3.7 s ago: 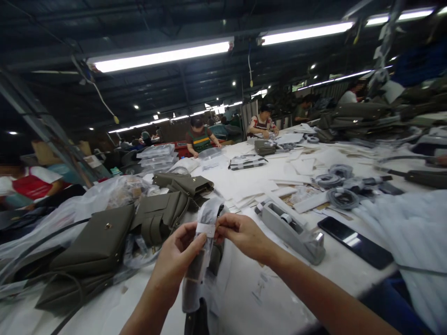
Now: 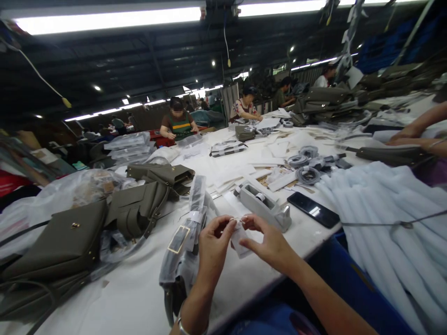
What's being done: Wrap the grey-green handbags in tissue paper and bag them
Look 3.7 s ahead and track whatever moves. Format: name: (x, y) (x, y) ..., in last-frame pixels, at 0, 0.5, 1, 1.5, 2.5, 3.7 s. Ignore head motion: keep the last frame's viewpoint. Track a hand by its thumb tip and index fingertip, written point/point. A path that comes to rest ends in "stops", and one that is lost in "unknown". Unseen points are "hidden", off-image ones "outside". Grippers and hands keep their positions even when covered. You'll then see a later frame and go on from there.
tissue-wrapped grey-green handbag: (185, 247) (185, 247) (185, 247) (185, 247) (181, 247) (168, 262)
brown and white hang tags on a string: (238, 238) (244, 240) (247, 243) hidden hidden hidden
left hand: (235, 222)/(234, 221) (228, 215)/(228, 210) (228, 216)/(230, 210) (236, 226)/(240, 222) (178, 263)/(190, 246) (149, 278)/(166, 264)
right hand: (240, 237)/(242, 221) (255, 225)/(250, 224) (253, 235)/(241, 229) (244, 250)/(235, 224) (181, 260)/(186, 279) (170, 277)/(162, 255)

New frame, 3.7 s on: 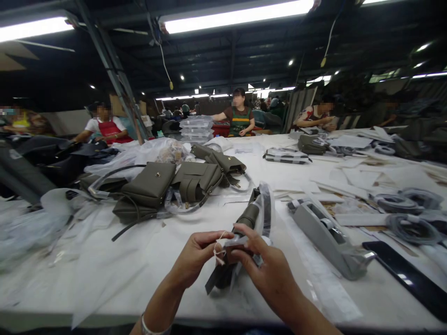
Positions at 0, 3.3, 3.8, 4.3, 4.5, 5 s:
tissue-wrapped grey-green handbag: (241, 237) (280, 159) stops
grey-green handbag with gold clasp tab: (196, 181) (200, 179) (198, 178) (209, 177) (250, 227) (289, 299)
left hand: (225, 241)/(231, 237) (191, 189)/(185, 185) (197, 179)/(193, 174) (198, 164)/(209, 159) (229, 218)/(248, 218) (255, 304)/(276, 301)

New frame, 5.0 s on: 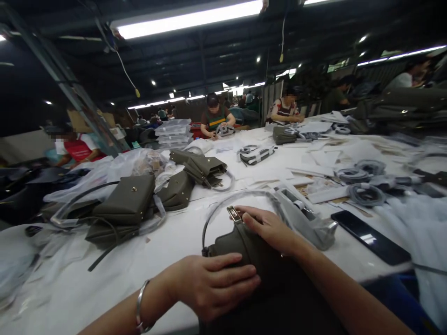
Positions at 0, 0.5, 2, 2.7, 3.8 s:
grey-green handbag with gold clasp tab: (262, 284) (252, 272) (252, 259) (254, 260) (253, 254)
left hand: (230, 298)/(250, 289) (212, 220)/(220, 207) (253, 210)/(251, 220) (243, 208)/(243, 216) (250, 210)/(247, 216)
right hand: (241, 220)/(234, 211) (236, 225)/(233, 227) (255, 214)/(257, 224) (252, 228)/(251, 224) (256, 216)/(255, 219)

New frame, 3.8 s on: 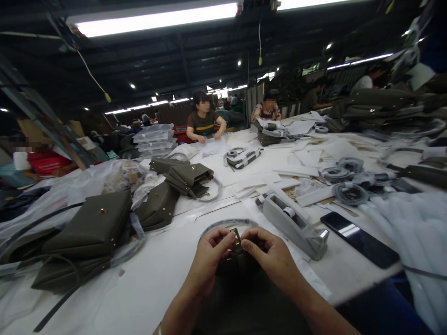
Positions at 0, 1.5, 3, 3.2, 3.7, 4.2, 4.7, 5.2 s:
grey-green handbag with gold clasp tab: (241, 293) (235, 279) (230, 290) (234, 292) (238, 293) (237, 290) (241, 293) (240, 293)
left hand: (235, 233)/(233, 239) (244, 219)/(243, 225) (242, 222)/(242, 228) stops
right hand: (243, 240)/(242, 241) (251, 238)/(245, 231) (251, 241)/(243, 235) (247, 240)/(242, 238) (247, 232)/(248, 235) (254, 236)/(245, 231) (245, 235)/(245, 238) (255, 238)/(253, 233)

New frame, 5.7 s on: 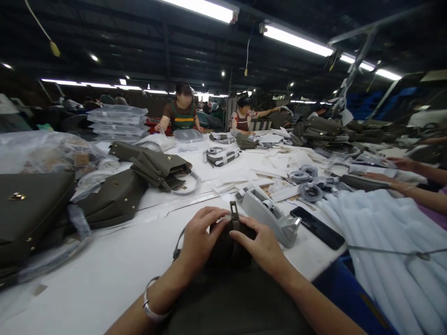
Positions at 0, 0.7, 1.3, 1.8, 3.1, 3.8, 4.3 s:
grey-green handbag with gold clasp tab: (234, 293) (238, 315) (245, 328) outside outside (235, 326) (248, 331)
left hand: (226, 220)/(229, 213) (237, 238)/(241, 238) (232, 247)/(235, 248) (244, 257)/(244, 260) (249, 255)/(247, 259) (209, 232)/(209, 257) (260, 248)/(251, 220)
right hand: (231, 231)/(232, 218) (237, 257)/(239, 236) (254, 235)/(244, 238) (255, 246)/(246, 246) (261, 248)/(251, 248) (263, 248)/(252, 249) (263, 258)/(251, 249)

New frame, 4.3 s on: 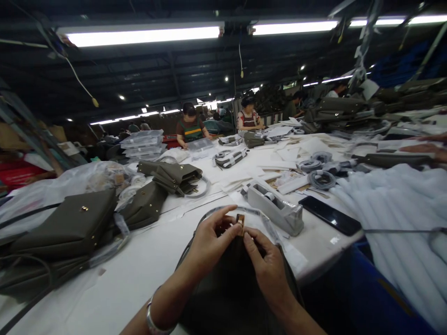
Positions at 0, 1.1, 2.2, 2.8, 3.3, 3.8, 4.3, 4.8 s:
grey-green handbag with gold clasp tab: (230, 288) (228, 291) (253, 262) (239, 288) (224, 303) (220, 302) (221, 303) (222, 306)
left hand: (241, 227)/(237, 208) (230, 234)/(229, 233) (232, 237)/(226, 234) (222, 227)/(222, 227) (219, 236)/(221, 231) (217, 238)/(220, 234) (218, 235)/(221, 232) (216, 234)/(221, 231)
right hand: (246, 236)/(239, 231) (236, 233)/(235, 235) (242, 236)/(241, 241) (236, 246)/(233, 238) (224, 235)/(222, 229) (224, 232)/(224, 234) (232, 233)/(231, 238) (227, 245)/(226, 232)

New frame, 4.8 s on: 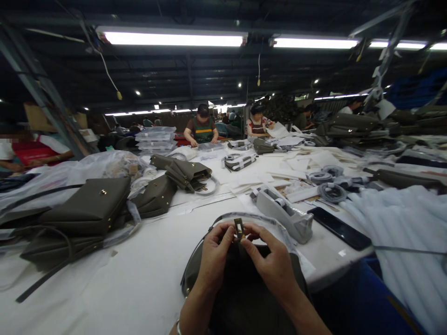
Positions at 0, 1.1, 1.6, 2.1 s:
grey-green handbag with gold clasp tab: (240, 293) (241, 266) (213, 266) (221, 270)
left hand: (235, 228)/(237, 227) (202, 244)/(203, 241) unknown
right hand: (245, 239)/(243, 227) (304, 272)/(293, 242) (219, 300)/(208, 261) (265, 282)/(259, 253)

